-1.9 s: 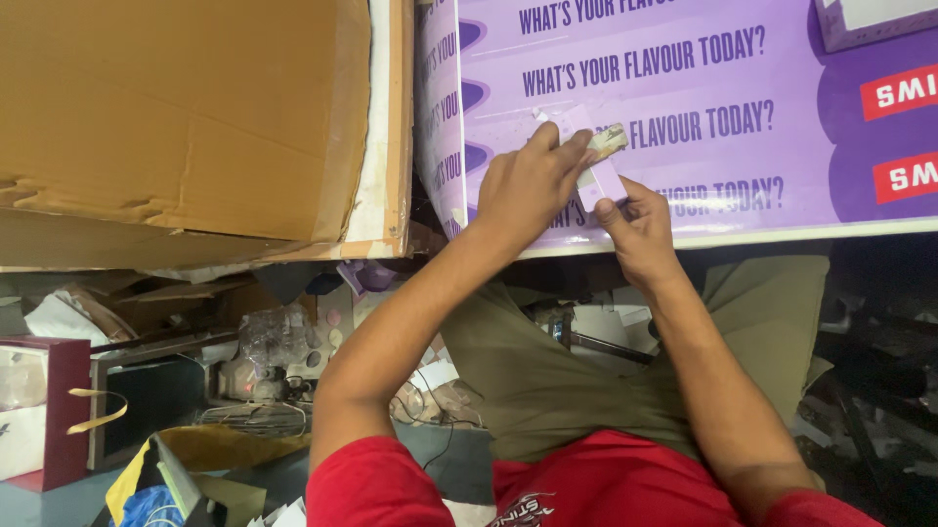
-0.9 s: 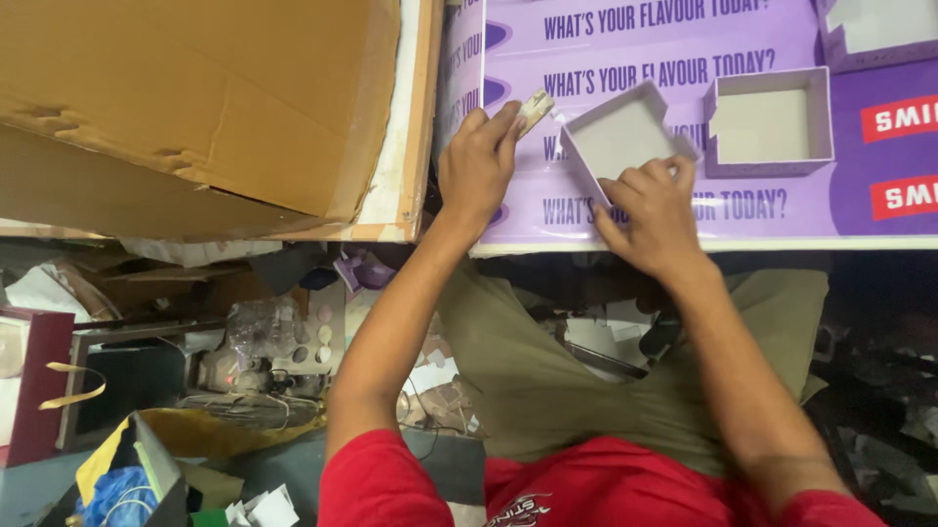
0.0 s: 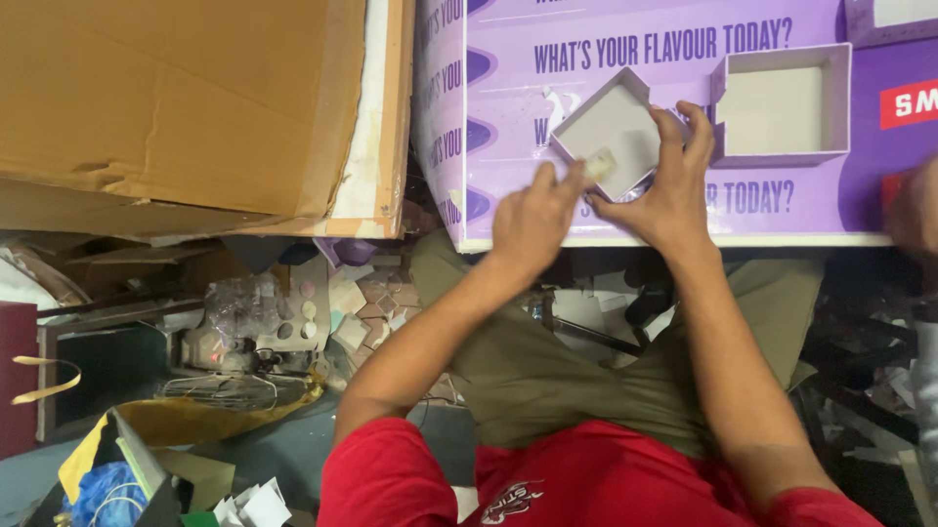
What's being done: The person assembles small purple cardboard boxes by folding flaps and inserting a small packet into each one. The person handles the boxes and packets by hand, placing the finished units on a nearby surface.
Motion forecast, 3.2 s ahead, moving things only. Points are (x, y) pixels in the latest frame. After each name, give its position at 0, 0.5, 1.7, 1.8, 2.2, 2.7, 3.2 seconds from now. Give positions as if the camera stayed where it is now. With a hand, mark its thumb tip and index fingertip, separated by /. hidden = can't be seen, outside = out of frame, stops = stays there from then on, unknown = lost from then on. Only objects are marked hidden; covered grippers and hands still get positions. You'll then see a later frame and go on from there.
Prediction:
small folded off-white packet: (596, 167) (617, 182) (550, 122) (550, 120) (573, 153) (608, 186) (608, 185)
left hand: (579, 195)/(584, 166) (604, 203)/(601, 174) (535, 145)/(536, 114) (534, 144)/(535, 115) (555, 180)/(558, 150) (590, 205)/(592, 180) (580, 208)/(586, 176)

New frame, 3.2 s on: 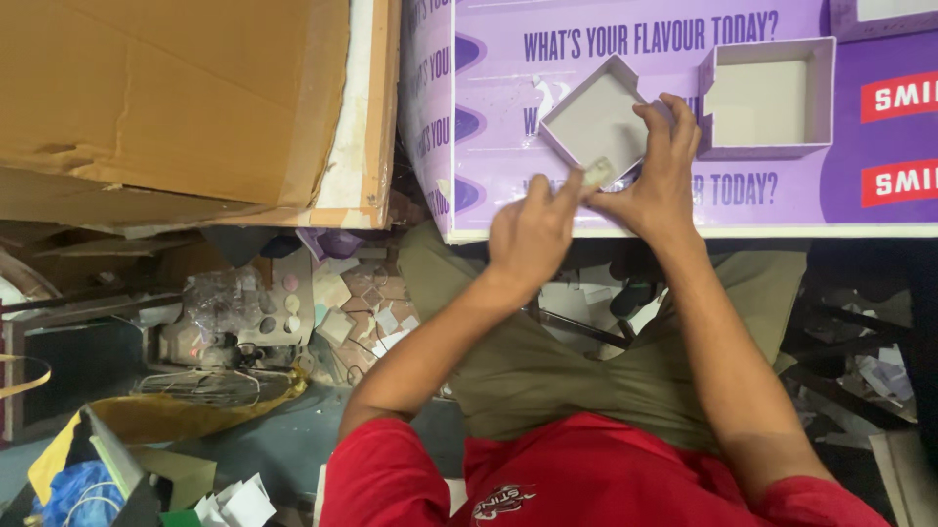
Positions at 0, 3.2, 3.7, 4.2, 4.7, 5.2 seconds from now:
small folded off-white packet: (596, 176) (513, 88) (512, 87) (509, 92) stops
left hand: (568, 199)/(575, 166) (502, 93)/(479, 110) (502, 92)/(479, 109) (497, 99)/(471, 106) stops

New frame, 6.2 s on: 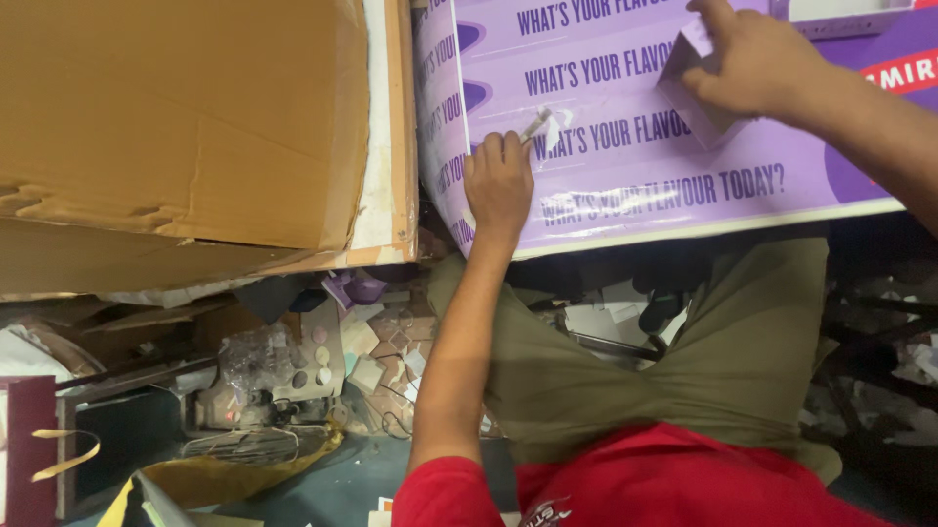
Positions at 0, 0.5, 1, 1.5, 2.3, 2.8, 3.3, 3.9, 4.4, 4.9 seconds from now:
small folded off-white packet: (535, 126) (657, 112) (680, 114) (693, 120) (714, 131) (706, 124) (697, 118) (625, 178) (619, 161) (580, 125)
small open purple cardboard box: (709, 85) (710, 80) (709, 81) (712, 80) (711, 78) (714, 77) (713, 76) (772, 47) (622, 163) (597, 168)
left hand: (528, 145)/(514, 143) (633, 128)/(631, 119) (668, 126)/(677, 114) (653, 108)/(657, 106) (704, 146)/(692, 147) (667, 100)/(668, 102) (679, 135)/(686, 129) (614, 195)/(605, 192) (596, 192)/(607, 153) (551, 136)/(577, 102)
right hand: (698, 73)/(707, 3) (686, 65)/(699, 8) (684, 74)/(700, 9) (687, 72)/(702, 8) (695, 57)/(708, 20) (705, 42)/(708, 9) (699, 51)/(706, 8) (734, 116)/(744, 64) (651, 190)/(636, 172) (628, 201)/(611, 175)

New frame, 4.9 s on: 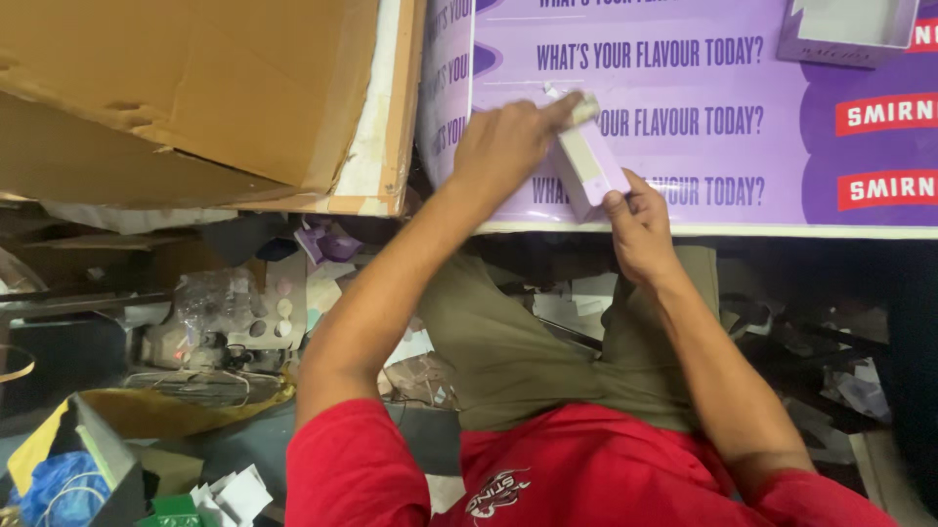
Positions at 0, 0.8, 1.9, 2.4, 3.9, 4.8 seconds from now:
small folded off-white packet: (580, 111) (600, 142) (566, 106) (590, 157) (602, 173) (582, 108)
small open purple cardboard box: (589, 158) (590, 159) (616, 136) stops
left hand: (551, 118)/(581, 88) (571, 158)/(602, 123) (548, 124)/(563, 90) (567, 182)/(588, 146) (586, 184)/(595, 158) (551, 120)/(585, 96)
right hand: (612, 194)/(600, 167) (607, 198)/(596, 173) (584, 194)/(653, 121) (584, 193)/(659, 120) (582, 196)/(646, 129) (584, 193)/(647, 127)

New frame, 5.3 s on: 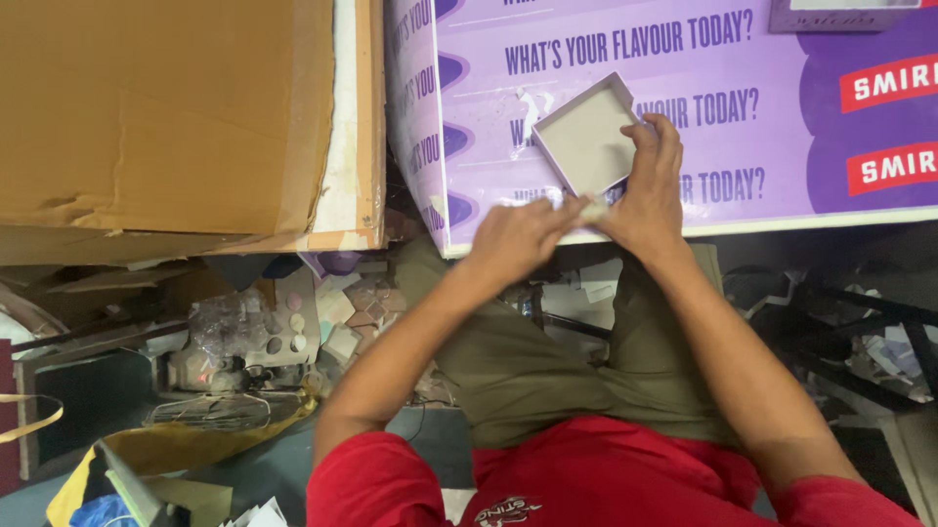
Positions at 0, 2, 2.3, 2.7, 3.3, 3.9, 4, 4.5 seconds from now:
small folded off-white packet: (591, 212) (481, 35) (480, 36) (478, 38) stops
small open purple cardboard box: (837, 12) (837, 12) (837, 12) (837, 12) outside (678, 92) (692, 97) (640, 100)
left hand: (568, 222)/(586, 188) (486, 50)/(472, 69) (484, 50)/(469, 69) (483, 54)/(467, 71) (474, 64)/(459, 78) stops

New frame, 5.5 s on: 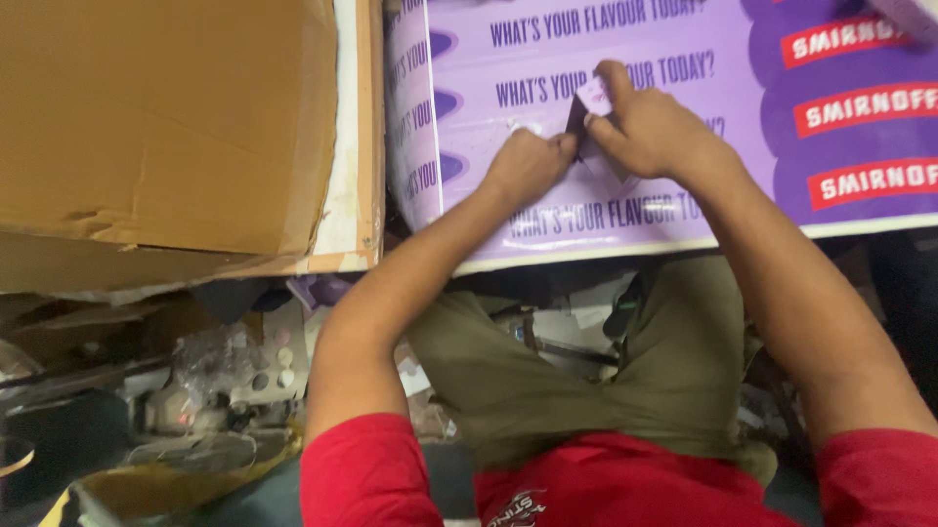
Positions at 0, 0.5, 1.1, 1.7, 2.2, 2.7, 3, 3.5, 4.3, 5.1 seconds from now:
small folded off-white packet: hidden hidden hidden hidden (606, 188) (604, 176) (603, 168) (601, 156) (533, 134) (564, 115)
small open purple cardboard box: (598, 132) (600, 132) (602, 128) (599, 124) (599, 134) (596, 123) (599, 132) (602, 127) (663, 113) (575, 187)
left hand: (562, 155)/(557, 146) (584, 207)/(599, 195) (587, 160)/(575, 155) (579, 162)/(571, 161) (589, 199)/(582, 193) (572, 162)/(570, 157) (607, 193)/(601, 197) (585, 161)/(574, 159) (526, 144)/(531, 152) (545, 138)/(554, 88)
right hand: (596, 123)/(608, 67) (596, 122)/(608, 72) (599, 122)/(613, 66) (592, 123)/(607, 69) (596, 118)/(609, 63) (596, 124)/(609, 67) (598, 121)/(609, 64) (603, 117)/(615, 61) (644, 175)/(652, 156) (609, 197)/(592, 179)

